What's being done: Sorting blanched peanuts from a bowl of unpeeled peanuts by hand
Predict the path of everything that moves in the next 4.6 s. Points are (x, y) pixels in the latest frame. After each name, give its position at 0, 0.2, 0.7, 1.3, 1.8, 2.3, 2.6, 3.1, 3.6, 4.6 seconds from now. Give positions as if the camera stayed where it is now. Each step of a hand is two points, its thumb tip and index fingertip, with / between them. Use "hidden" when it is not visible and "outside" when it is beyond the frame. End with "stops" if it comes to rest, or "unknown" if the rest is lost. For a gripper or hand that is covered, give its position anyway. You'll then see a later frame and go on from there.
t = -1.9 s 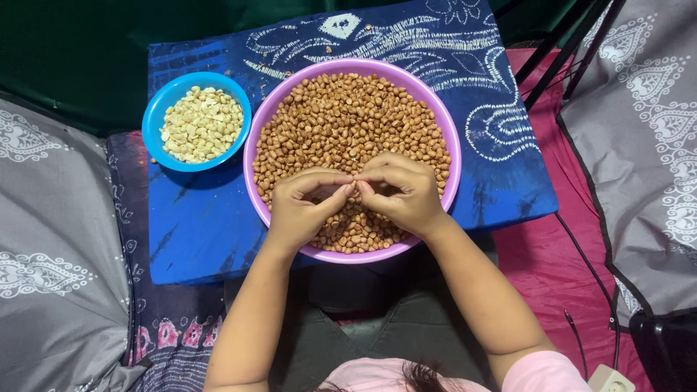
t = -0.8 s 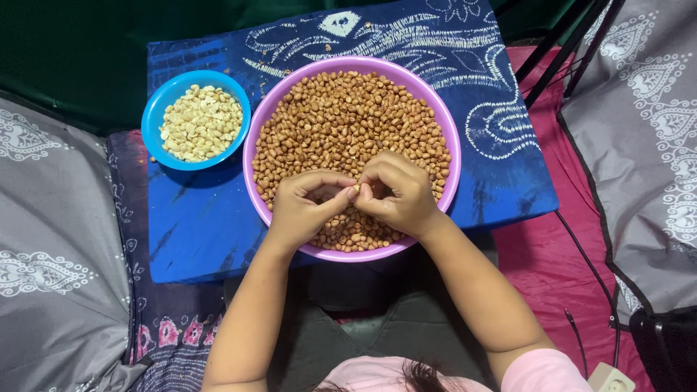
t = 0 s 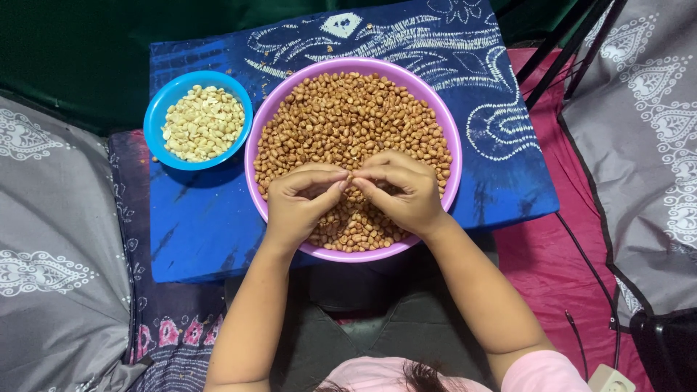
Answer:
left hand: (346, 185)/(345, 173) (355, 186)/(352, 177) (355, 190)/(355, 180) (359, 189)/(357, 187) (349, 183)/(351, 171) (350, 185)/(350, 174) (354, 184)/(351, 179) (354, 188)/(353, 180) (351, 186)/(352, 172) (355, 184)/(357, 181)

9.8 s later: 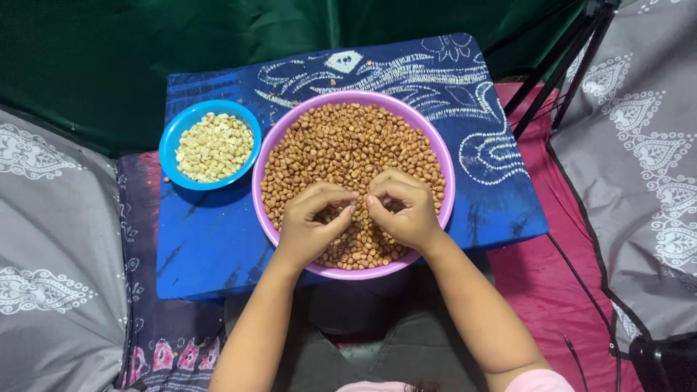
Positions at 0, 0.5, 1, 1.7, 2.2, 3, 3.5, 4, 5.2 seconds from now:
left hand: (355, 206)/(357, 195) (352, 201)/(357, 191) (351, 197)/(357, 188) (346, 197)/(349, 182) (351, 199)/(356, 191) (358, 207)/(358, 195) stops
right hand: (366, 195)/(368, 203) (359, 194)/(358, 193) (370, 192)/(367, 196) (364, 186)/(358, 182) (357, 193)/(357, 192) (361, 194)/(361, 195) stops

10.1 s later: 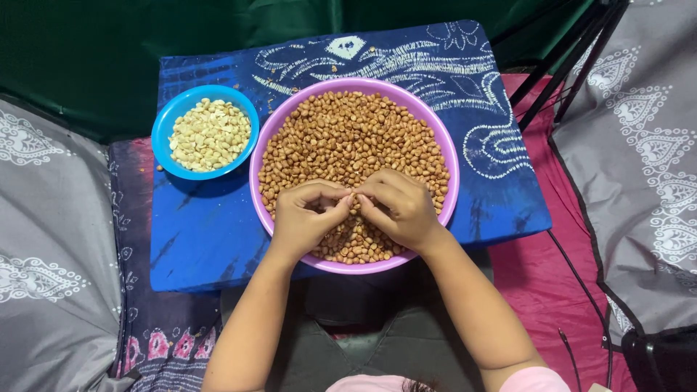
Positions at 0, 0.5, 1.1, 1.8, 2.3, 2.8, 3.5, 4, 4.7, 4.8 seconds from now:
left hand: (352, 200)/(351, 193) (353, 200)/(351, 192) (361, 204)/(358, 200) (346, 197)/(354, 188) (303, 173)/(306, 170) (335, 180)/(336, 174) (353, 170)/(353, 165) (336, 179)/(334, 176) (339, 193)/(340, 190) (339, 199)/(340, 195)
right hand: (358, 194)/(356, 193) (362, 192)/(356, 194) (360, 192)/(363, 197) (395, 172)/(385, 176) (444, 148)/(439, 147) (401, 174)/(397, 168) (378, 166)/(371, 159) (387, 190)/(383, 186) (372, 187)/(366, 181) (373, 200)/(370, 194)

